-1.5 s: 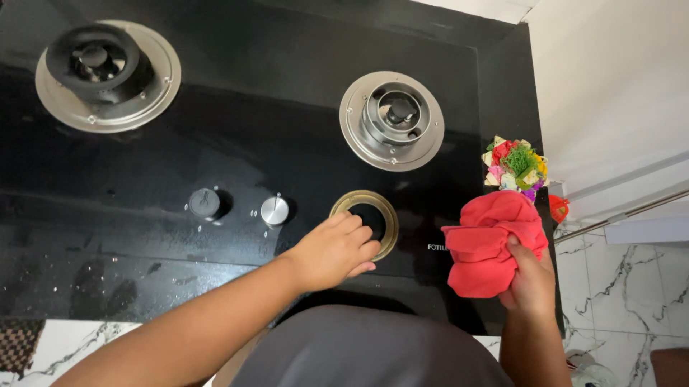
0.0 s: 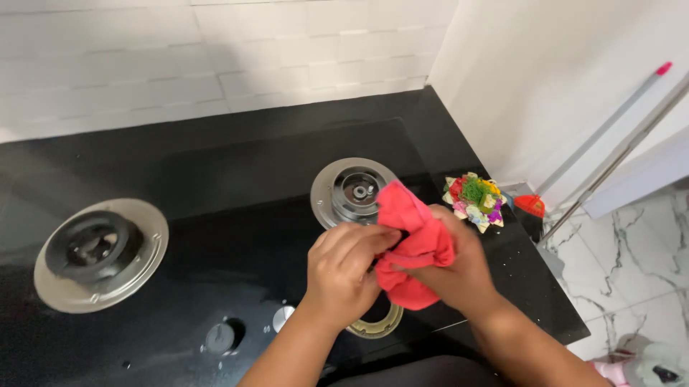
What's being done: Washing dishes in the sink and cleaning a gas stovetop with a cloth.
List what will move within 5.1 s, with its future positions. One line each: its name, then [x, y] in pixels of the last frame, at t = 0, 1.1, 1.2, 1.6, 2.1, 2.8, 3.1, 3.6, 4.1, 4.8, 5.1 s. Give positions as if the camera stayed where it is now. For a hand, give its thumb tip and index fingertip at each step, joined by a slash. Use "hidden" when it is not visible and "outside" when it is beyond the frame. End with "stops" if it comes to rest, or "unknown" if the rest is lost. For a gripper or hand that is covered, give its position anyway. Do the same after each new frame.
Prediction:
red cloth: [415, 247] [410, 264] [409, 263] [412, 268] [432, 275] [414, 263] [445, 261] [502, 257] [495, 262] [454, 253] [440, 284]
small black burner cap: [396, 236] hidden hidden hidden [399, 262] [402, 266] [402, 268] [391, 289] [383, 304] [383, 304] hidden
small silver inner burner ring: [361, 190] [361, 190] [361, 190] [361, 190] [361, 190] [361, 190] [361, 190] [361, 190] [371, 186] [440, 221] [461, 277]
left hand: [388, 254]/[390, 233] [390, 272]/[386, 258] [393, 273]/[387, 255] [388, 275]/[385, 255] [395, 282]/[384, 253] [393, 260]/[394, 240] [396, 283]/[400, 262] [389, 309]/[395, 289] [374, 196]/[354, 183] [428, 243]/[413, 216] [442, 298]/[442, 261]
right hand: [408, 258]/[411, 219] [400, 262]/[402, 238] [404, 257]/[404, 235] [403, 262]/[404, 244] [421, 269]/[416, 235] [410, 272]/[418, 242] [458, 268]/[455, 252] [505, 256]/[512, 233] [502, 264]/[505, 234] [477, 254]/[460, 217] [435, 269]/[425, 244]

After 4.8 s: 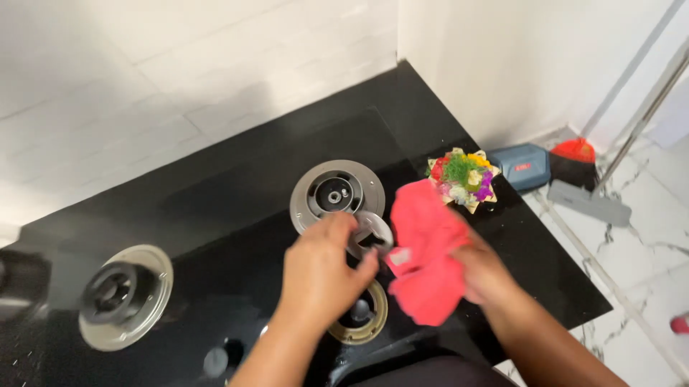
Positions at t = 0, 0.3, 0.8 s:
red cloth: [427, 252] [402, 290] [356, 337]
small silver inner burner ring: [368, 234] [367, 302] outside
left hand: [372, 253]/[351, 229] [374, 314]/[362, 279] [310, 374]/[308, 360]
right hand: [448, 251]/[433, 212] [394, 276]/[383, 250] [351, 325]/[334, 304]

